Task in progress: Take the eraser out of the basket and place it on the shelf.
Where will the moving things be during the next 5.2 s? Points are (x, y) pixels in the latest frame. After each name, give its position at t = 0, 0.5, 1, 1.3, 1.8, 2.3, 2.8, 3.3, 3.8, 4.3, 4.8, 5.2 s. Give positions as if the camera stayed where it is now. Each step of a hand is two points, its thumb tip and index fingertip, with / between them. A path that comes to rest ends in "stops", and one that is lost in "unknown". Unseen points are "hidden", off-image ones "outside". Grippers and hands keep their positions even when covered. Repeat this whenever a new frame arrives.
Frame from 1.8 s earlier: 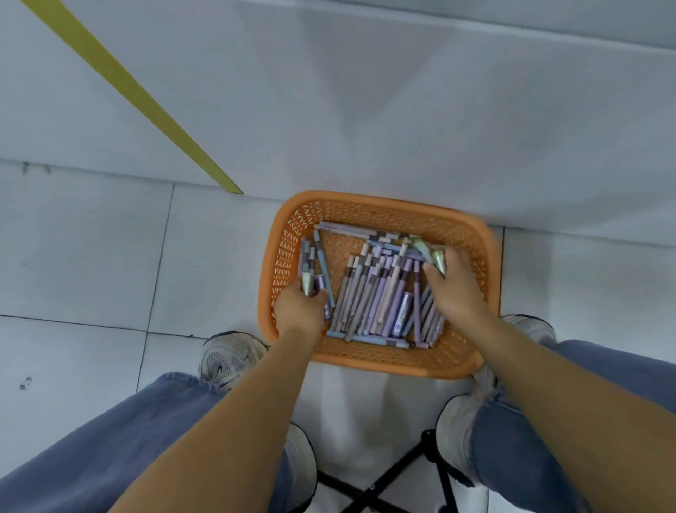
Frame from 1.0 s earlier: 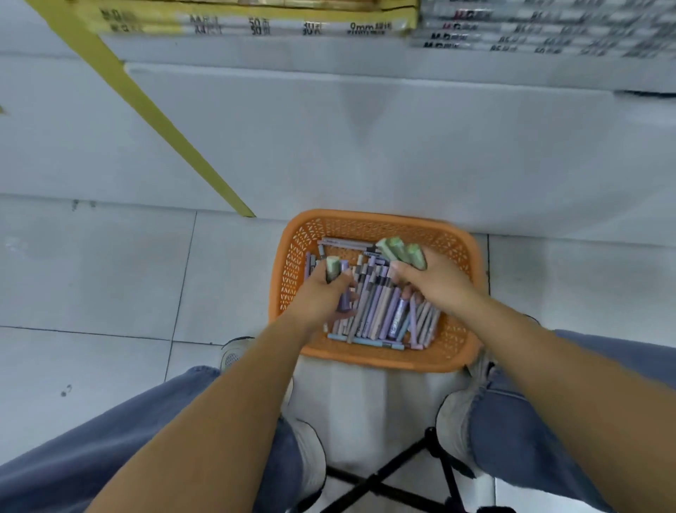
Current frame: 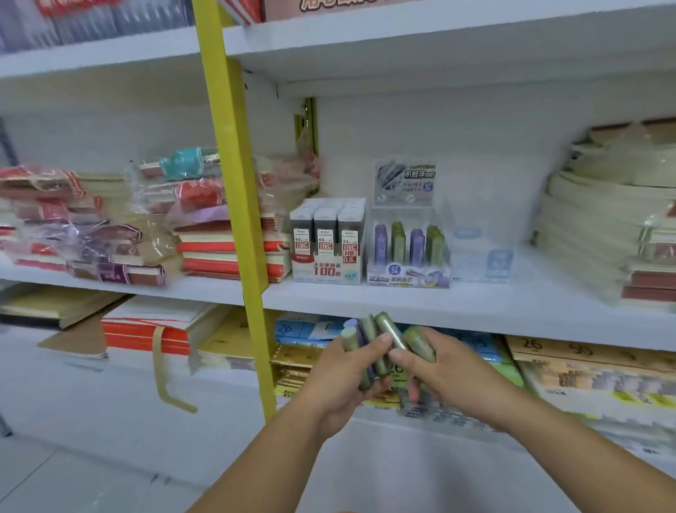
green tube eraser: (419, 344) (410, 329) (416, 265) (405, 182) (427, 214) (430, 219) (432, 228) hidden hidden hidden hidden hidden
green tube eraser: (392, 334) (379, 315) (372, 281) (370, 262) (369, 259) (370, 262) (370, 262) (382, 262) (398, 236) (403, 191) (397, 214) (396, 219)
green tube eraser: (373, 341) (362, 323) (352, 283) (355, 265) (354, 262) (354, 264) (354, 264) (365, 263) (374, 257) (356, 250) (351, 253) (351, 253)
purple tube eraser: (356, 331) (348, 320) (335, 277) (333, 251) (333, 249) (333, 251) (332, 251) (345, 249) (359, 252) (342, 243) (335, 244) (336, 245)
green tube eraser: (353, 347) (341, 329) (329, 286) (335, 268) (334, 265) (334, 267) (333, 268) (342, 262) (350, 258) (339, 253) (332, 255) (332, 256)
left hand: (394, 334)/(398, 335) (382, 313)/(392, 313) (363, 269)/(371, 273) (361, 249)/(360, 251) (357, 249)/(359, 253) (359, 250)/(360, 255) (359, 250)/(360, 256) (377, 249)/(379, 255) (388, 242)/(389, 241) (366, 243)/(367, 238) (360, 244)/(362, 241) (361, 247)/(362, 241)
right hand: (387, 347)/(392, 351) (384, 326)/(389, 329) (406, 260)/(397, 239) (402, 182)/(402, 162) (424, 215)/(419, 201) (429, 211)/(427, 205) (423, 220)/(425, 213) (397, 221)/(385, 212) (396, 231)/(399, 207) (413, 172)/(405, 161) (402, 205)/(389, 205) (398, 207)/(387, 210)

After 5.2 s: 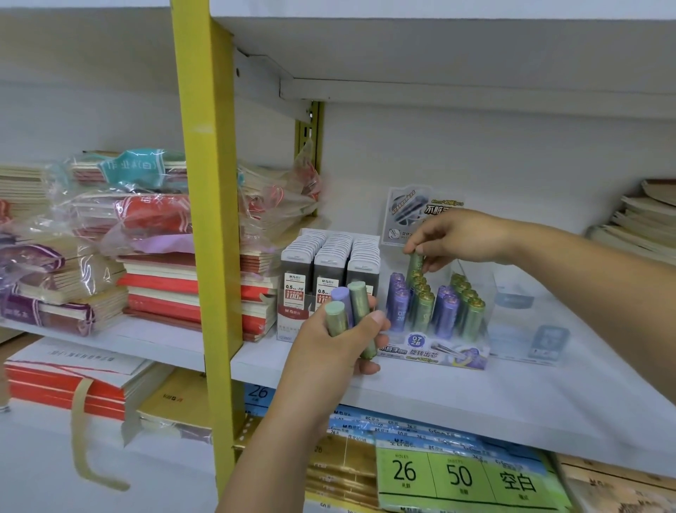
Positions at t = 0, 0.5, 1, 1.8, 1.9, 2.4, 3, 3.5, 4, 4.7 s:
green tube eraser: (362, 316) (364, 316) (399, 317) (437, 237) (436, 225) (413, 259) (413, 264) hidden hidden hidden
purple tube eraser: (342, 303) (345, 304) (369, 309) (348, 297) (349, 298) (359, 301) (368, 305) (398, 308) (432, 271) (442, 276)
green tube eraser: (336, 318) (337, 321) (355, 324) (335, 316) (338, 317) (339, 317) (342, 319) (335, 315) (350, 320) (367, 317)
left hand: (377, 310)/(377, 301) (384, 321)/(381, 303) (417, 331)/(403, 312) (365, 304)/(361, 301) (367, 305)/(362, 303) (377, 304)/(382, 310) (386, 310)/(387, 317) (379, 311)/(382, 300) (385, 321)/(377, 302) (385, 321)/(378, 330)
right hand: (418, 250)/(405, 253) (411, 259)/(411, 265) (403, 293)/(386, 283) (429, 229)/(420, 201) (434, 216)/(433, 194) (418, 259)/(415, 243) (403, 249)/(394, 244) (425, 305)/(413, 293) (424, 265)/(404, 235) (445, 272)/(436, 262)

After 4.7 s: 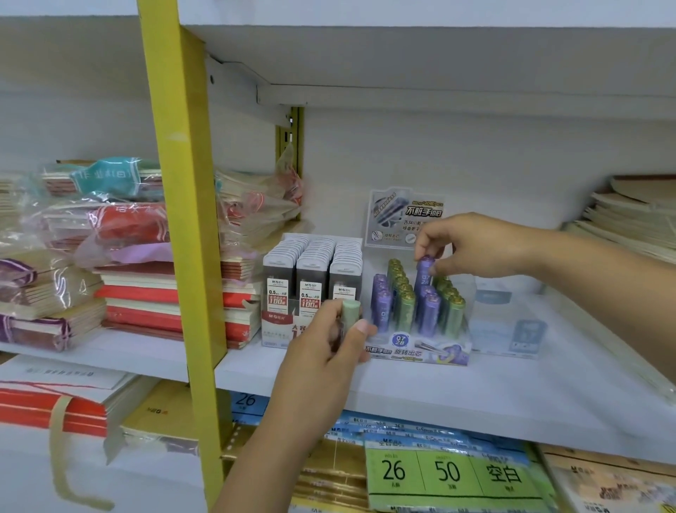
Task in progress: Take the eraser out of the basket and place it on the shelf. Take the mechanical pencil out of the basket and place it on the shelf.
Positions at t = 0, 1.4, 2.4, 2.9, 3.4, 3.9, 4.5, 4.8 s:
green tube eraser: (350, 318) (389, 326) (436, 237) (435, 265) (434, 271) hidden hidden hidden
left hand: (367, 322)/(362, 331) (408, 342)/(407, 317) (411, 344)/(414, 312) (411, 348)/(413, 317) (410, 349)/(415, 319) (393, 366)/(412, 348) outside outside
right hand: (427, 271)/(417, 262) (397, 304)/(383, 294) (434, 231)/(426, 214) (435, 261)/(426, 248) (431, 266)/(422, 257) (432, 276)/(413, 269) outside outside

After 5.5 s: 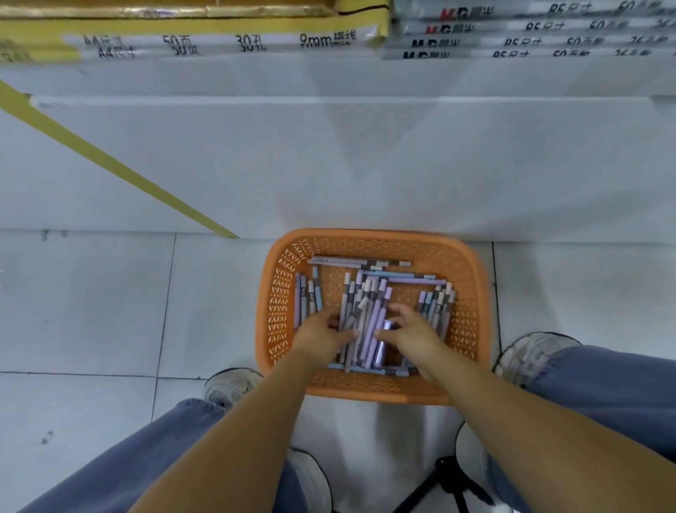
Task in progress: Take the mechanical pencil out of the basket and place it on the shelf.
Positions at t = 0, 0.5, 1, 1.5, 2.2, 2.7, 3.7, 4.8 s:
bunch of pastel mechanical pencils: (362, 323) (352, 320) (323, 301) (235, 89) hidden hidden hidden hidden
purple mechanical pencil: hidden hidden (351, 315) (342, 159) hidden hidden hidden hidden
left hand: (357, 330)/(349, 313) (364, 328)/(361, 316) (356, 315)/(360, 303) (365, 106)/(342, 88) unknown
right hand: (372, 331)/(383, 305) (359, 330)/(364, 305) (359, 331)/(362, 308) unknown

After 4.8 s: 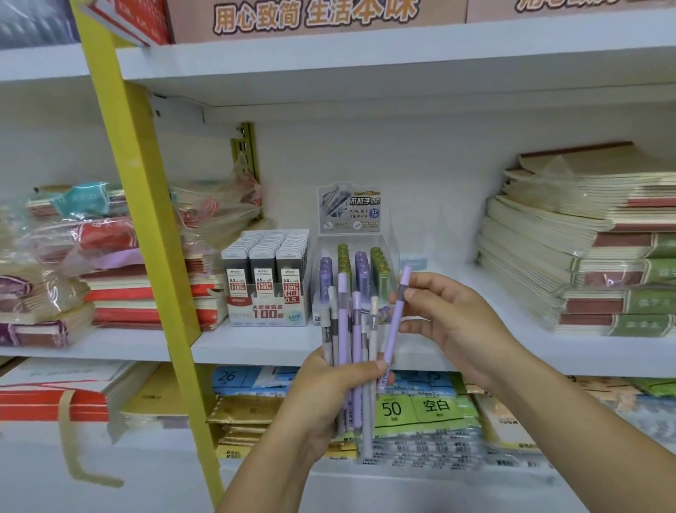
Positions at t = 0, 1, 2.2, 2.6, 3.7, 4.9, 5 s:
bunch of pastel mechanical pencils: (351, 354) (325, 292) (316, 307) (314, 313) (400, 370) (355, 291) (355, 291)
purple mechanical pencil: (395, 323) (401, 220) (398, 228) (404, 235) stops
pale pink mechanical pencil: (373, 354) (347, 288) (336, 302) (335, 309) (457, 369) (417, 228) (417, 229)
gray mechanical pencil: hidden hidden hidden hidden (436, 418) (376, 312) (376, 313)
left hand: (387, 366)/(380, 353) (360, 290)/(356, 290) (348, 303)/(346, 302) (346, 309)/(347, 306) (470, 383)/(443, 349) (380, 286)/(378, 289) (380, 286)/(377, 288)
right hand: (402, 293)/(393, 283) (401, 212)/(406, 196) (396, 216)/(401, 201) (410, 205)/(414, 187) (427, 322)/(416, 318) (415, 216)/(419, 195) (415, 215)/(419, 193)

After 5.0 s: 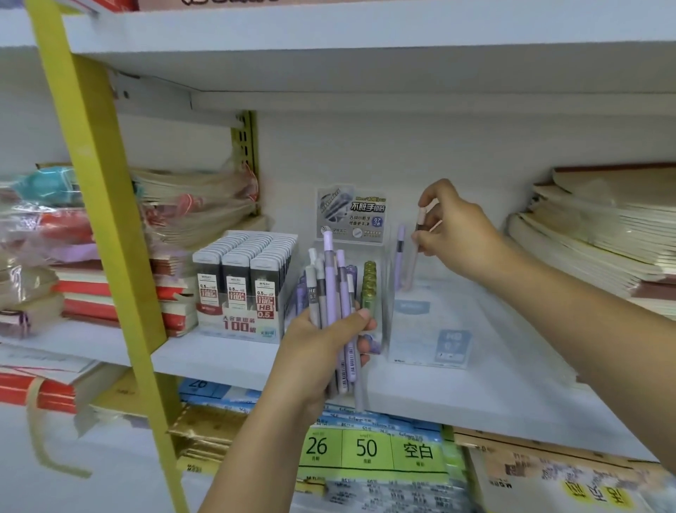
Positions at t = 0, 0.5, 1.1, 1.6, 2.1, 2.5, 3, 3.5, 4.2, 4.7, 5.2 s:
bunch of pastel mechanical pencils: (334, 314) (330, 320) (334, 327) (329, 321) (332, 320) (332, 318) (336, 326) (326, 325) (321, 323) (321, 325) (333, 334)
gray mechanical pencil: (355, 343) (357, 342) (379, 332) (439, 227) (425, 252) (421, 256) (417, 263) (413, 271) (413, 271) (413, 271) hidden
purple mechanical pencil: (346, 316) (346, 318) (358, 328) (352, 322) (353, 323) (354, 322) (362, 327) (430, 224) (404, 254) (398, 259) (398, 235)
purple mechanical pencil: hidden hidden hidden hidden hidden hidden hidden (346, 337) (339, 334) (341, 335) (372, 321)
left hand: (363, 312)/(361, 312) (364, 319)/(364, 315) (375, 327)/(381, 316) (363, 318)/(365, 316) (364, 319)/(367, 316) (364, 319)/(367, 315) (376, 328)/(375, 321) (359, 317)/(361, 319) (352, 316)/(356, 318) (358, 321)/(361, 324) (374, 331)/(385, 332)
right hand: (418, 230)/(423, 206) (417, 224)/(409, 213) (383, 259)/(385, 238) (453, 189)/(474, 160) (422, 232)/(434, 214) (414, 234)/(426, 219) (365, 274)/(364, 262) (446, 186)/(461, 162) (401, 239)/(411, 217) (405, 238)/(405, 224) (374, 272)/(371, 254)

